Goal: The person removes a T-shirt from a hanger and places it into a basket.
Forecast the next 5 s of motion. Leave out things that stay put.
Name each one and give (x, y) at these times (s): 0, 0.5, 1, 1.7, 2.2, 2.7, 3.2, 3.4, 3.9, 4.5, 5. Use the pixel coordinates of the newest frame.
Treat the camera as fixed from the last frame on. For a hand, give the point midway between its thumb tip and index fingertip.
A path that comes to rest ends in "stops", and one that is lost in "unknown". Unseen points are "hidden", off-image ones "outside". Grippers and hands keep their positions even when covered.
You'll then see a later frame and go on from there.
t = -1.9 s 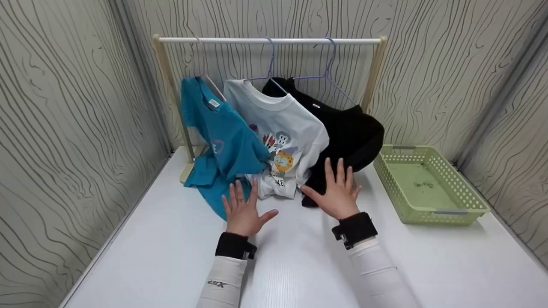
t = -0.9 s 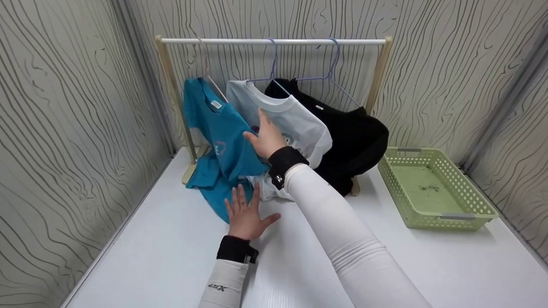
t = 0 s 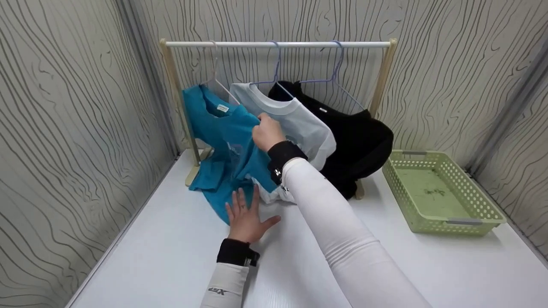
teal T-shirt: (231, 149) (233, 148) (244, 141) (274, 196) (305, 229) (301, 234) (297, 239) (296, 238) (296, 231) (295, 227) (289, 226)
pink wire hanger: (217, 83) (224, 82) (246, 68) (274, 139) (303, 174) (324, 194) (324, 211) (326, 210) (350, 201) (361, 179) (375, 169)
left hand: (274, 209) (274, 211) (271, 211) (236, 178) (267, 207) (282, 219) (287, 228) (283, 225) (259, 209) (255, 207) (260, 213)
right hand: (265, 130) (269, 129) (293, 128) (350, 193) (393, 209) (351, 201) (330, 215) (333, 213) (356, 206) (378, 194) (407, 188)

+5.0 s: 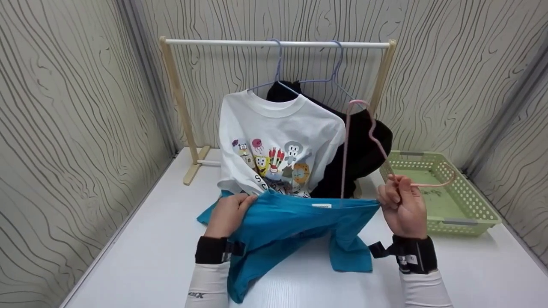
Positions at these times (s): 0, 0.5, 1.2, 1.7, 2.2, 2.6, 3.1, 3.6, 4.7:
teal T-shirt: (287, 224) (283, 231) (278, 234) (278, 234) (281, 238) stops
pink wire hanger: (372, 167) (438, 158) (445, 158) (363, 188) (323, 215) (319, 212) (298, 198) (294, 196) (286, 143)
left hand: (258, 211) (258, 218) (253, 227) (253, 213) (291, 212) (284, 216) (258, 207) (253, 205) (252, 217)
right hand: (404, 186) (454, 188) (472, 189) (388, 187) (337, 211) (338, 208) (360, 211) (360, 219) (343, 178)

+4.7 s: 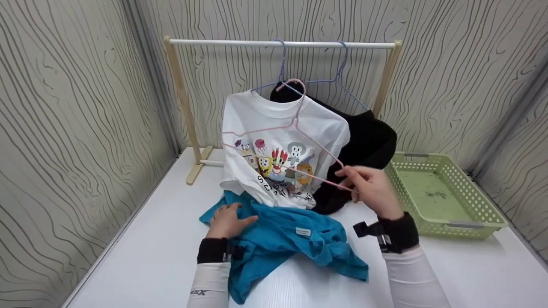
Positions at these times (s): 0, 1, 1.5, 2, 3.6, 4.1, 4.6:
teal T-shirt: (283, 239) (283, 239) (285, 239) (279, 239) (313, 201) (321, 197) (328, 195)
pink wire hanger: (289, 144) (242, 91) (230, 92) stops
left hand: (254, 217) (266, 232) (265, 233) (257, 236) (295, 198) (306, 213) (285, 193)
right hand: (347, 180) (278, 115) (267, 134) (283, 185) unknown

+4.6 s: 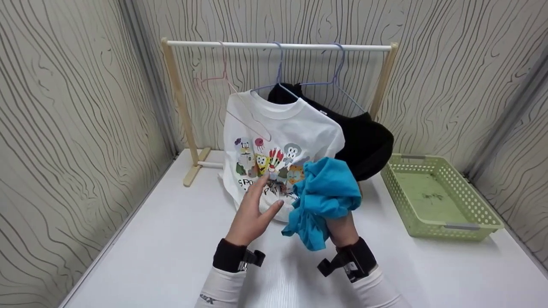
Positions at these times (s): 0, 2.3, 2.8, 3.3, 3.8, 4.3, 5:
teal T-shirt: (325, 197) (422, 178) (421, 181) (419, 184) (417, 188) (424, 195) (424, 195)
left hand: (282, 195) (262, 210) stops
right hand: (329, 171) (433, 185) unknown

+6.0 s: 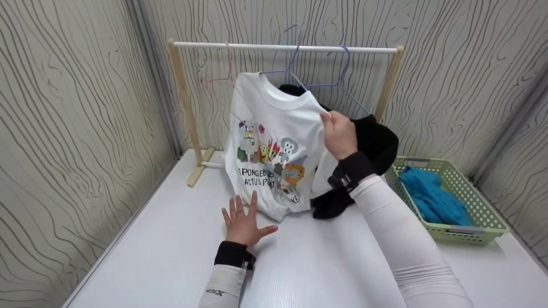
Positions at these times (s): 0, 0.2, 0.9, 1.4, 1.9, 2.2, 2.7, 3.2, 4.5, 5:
white cartoon-print T-shirt: (277, 145) (281, 147) (301, 183) (316, 205) (315, 223) (312, 227) (305, 227) (303, 225) (312, 222) (304, 228)
blue wire hanger: (288, 74) (297, 79) (311, 143) (313, 174) (313, 192) (315, 194) (324, 204) (337, 203) (377, 177) (466, 190)
right hand: (331, 129) (341, 137) (362, 194) (378, 216) (387, 226) (374, 217) (329, 209) (346, 207) (411, 190) (490, 198)

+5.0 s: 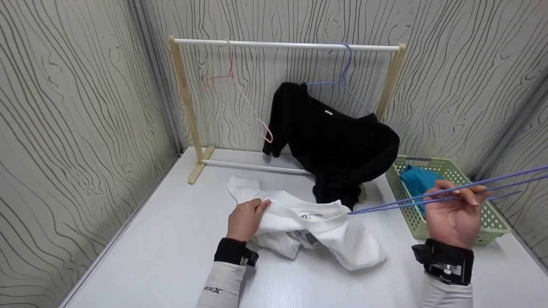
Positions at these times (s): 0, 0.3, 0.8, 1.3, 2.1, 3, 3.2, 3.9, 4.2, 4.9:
blue wire hanger: (467, 190) (459, 173) (386, 181) (350, 201) (325, 210) (319, 190) (332, 176) (337, 160) (336, 150) (334, 97)
left hand: (269, 216) (267, 221) (267, 223) (278, 194) (267, 214) (255, 196) (261, 192) (297, 225) (297, 234) (296, 232)
right hand: (491, 197) (477, 195) (420, 187) (370, 198) (355, 216) (391, 213) (402, 209) (404, 205) (396, 197) (384, 142)

